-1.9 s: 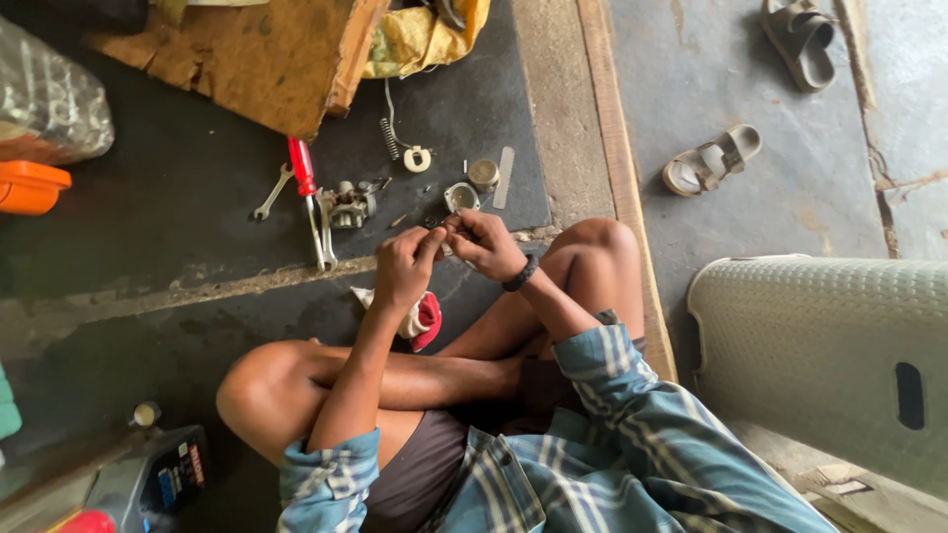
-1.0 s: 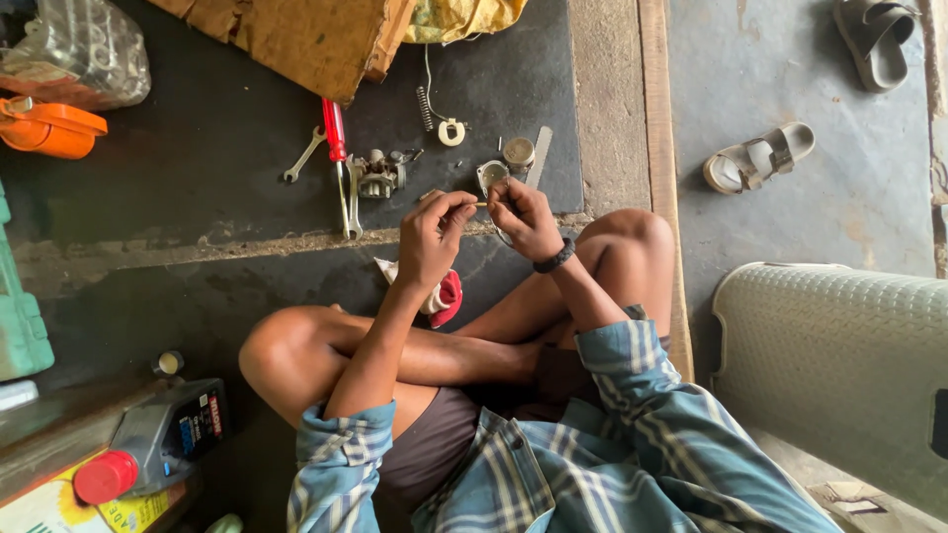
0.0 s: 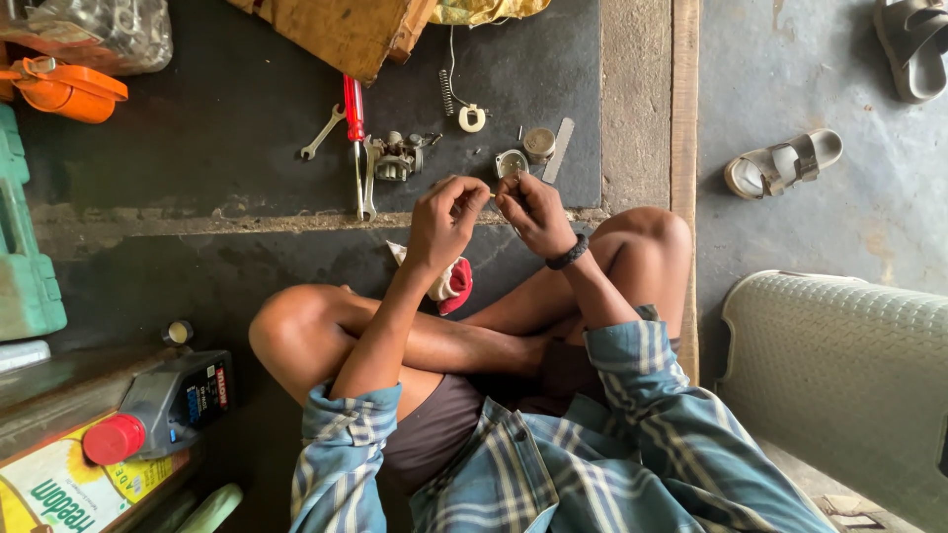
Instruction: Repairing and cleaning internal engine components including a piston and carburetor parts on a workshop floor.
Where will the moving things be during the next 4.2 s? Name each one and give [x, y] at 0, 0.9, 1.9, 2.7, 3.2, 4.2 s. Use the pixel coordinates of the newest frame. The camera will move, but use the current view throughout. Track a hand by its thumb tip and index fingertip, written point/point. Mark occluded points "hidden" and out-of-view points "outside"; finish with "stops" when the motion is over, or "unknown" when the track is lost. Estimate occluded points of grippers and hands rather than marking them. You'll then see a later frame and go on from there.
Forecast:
left hand: [486, 190]/[483, 190] [489, 190]/[471, 210] [484, 187]/[481, 191] [490, 190]/[488, 179] [486, 189]/[479, 209] [485, 189]/[477, 182]

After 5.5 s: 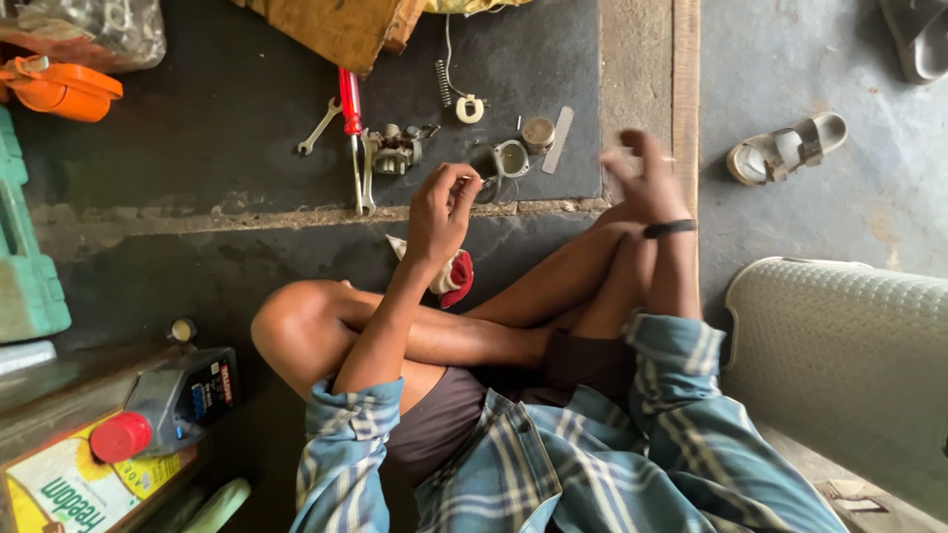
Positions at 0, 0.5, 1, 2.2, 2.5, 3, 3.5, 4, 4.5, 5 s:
coiled thin metal wire: [493, 172] [499, 178] [507, 182] [509, 188] [491, 191] [499, 188] [501, 187] [497, 192] [504, 211] [507, 211]
left hand: [478, 180]/[474, 177] [482, 180]/[477, 179] [483, 181]/[478, 180] [484, 180]/[478, 178] [482, 179]/[476, 179] [481, 179]/[477, 177] [474, 174]/[480, 175] [471, 175]/[481, 172] [478, 180]/[481, 176] [486, 182]/[482, 195]
right hand: [601, 158]/[623, 132] [681, 226]/[688, 218] [702, 198]/[689, 202] [731, 176]/[696, 185] [739, 156]/[702, 157] [573, 164]/[560, 150] [483, 198]/[504, 168] [500, 177]/[501, 173] [503, 185]/[506, 181] [506, 189]/[507, 187]

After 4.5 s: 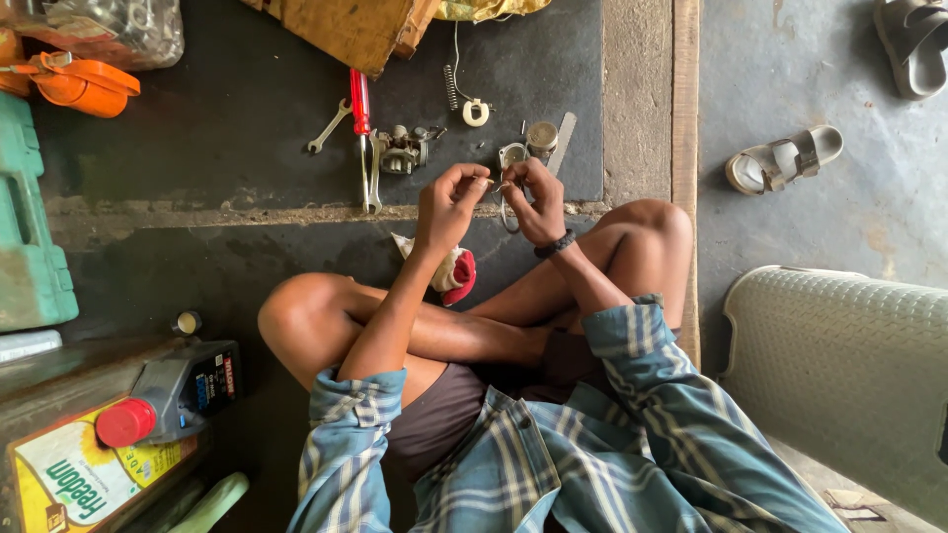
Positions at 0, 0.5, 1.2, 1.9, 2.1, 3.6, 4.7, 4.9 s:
coiled thin metal wire: [508, 209] [511, 209] [505, 219] [506, 228] [506, 228] [509, 228] stops

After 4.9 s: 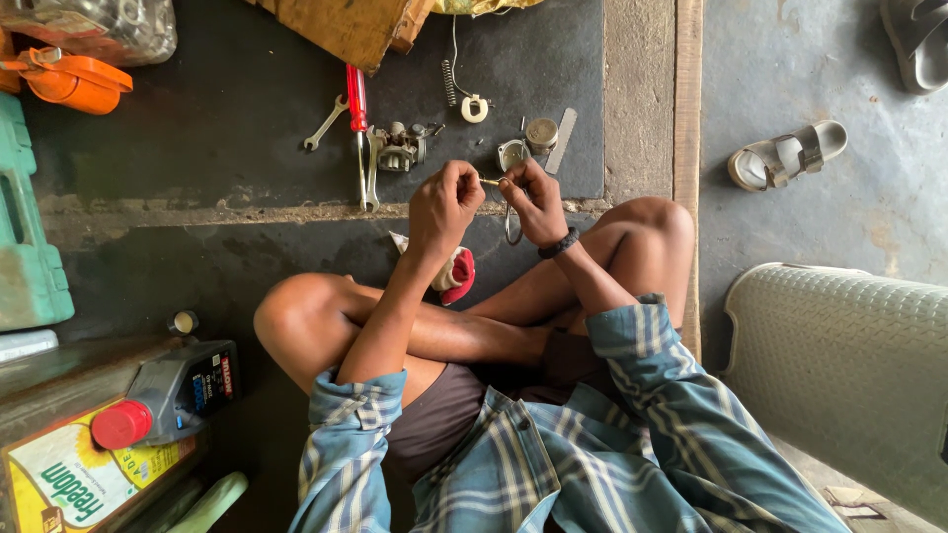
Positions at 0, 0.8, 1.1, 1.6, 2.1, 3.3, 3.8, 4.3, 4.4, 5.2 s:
left hand: [478, 180]/[468, 175] [477, 177]/[483, 183] [477, 175]/[482, 180] [476, 177]/[473, 178] [493, 183]/[493, 169] [494, 182]/[488, 181] [489, 178]/[484, 199] [490, 180]/[485, 181] [489, 189]/[486, 179] [496, 189]/[491, 188]

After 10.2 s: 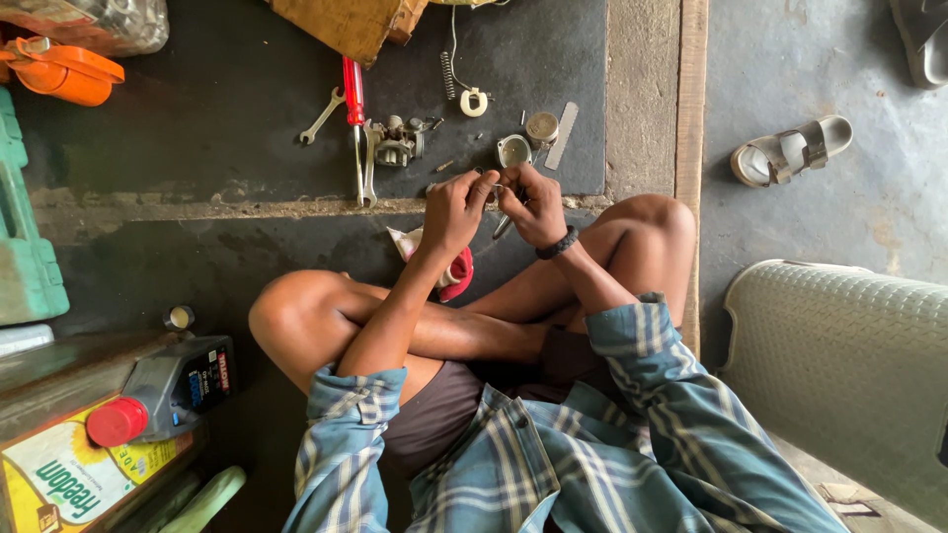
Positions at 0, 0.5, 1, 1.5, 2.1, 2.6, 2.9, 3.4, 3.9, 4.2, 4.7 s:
small brass carburetor jet: [496, 187] [497, 178] [496, 185] hidden hidden [494, 168] [498, 159] [490, 167] [486, 167] stops
left hand: [494, 174]/[476, 194] [490, 177]/[488, 178] [491, 173]/[482, 213] [496, 178]/[498, 201] [495, 176]/[485, 204] [473, 162]/[482, 171] [478, 164]/[478, 159] [474, 165]/[473, 165] [489, 172]/[489, 167] [484, 171]/[485, 167] [482, 171]/[485, 160]
right hand: [502, 188]/[507, 184] [511, 177]/[515, 177] [505, 186]/[508, 184] [506, 185]/[510, 185] [501, 188]/[505, 189] [511, 172]/[510, 174] [518, 166]/[516, 166] [506, 172]/[508, 173] [501, 175]/[504, 177] [497, 175]/[501, 179] [504, 170]/[505, 174]

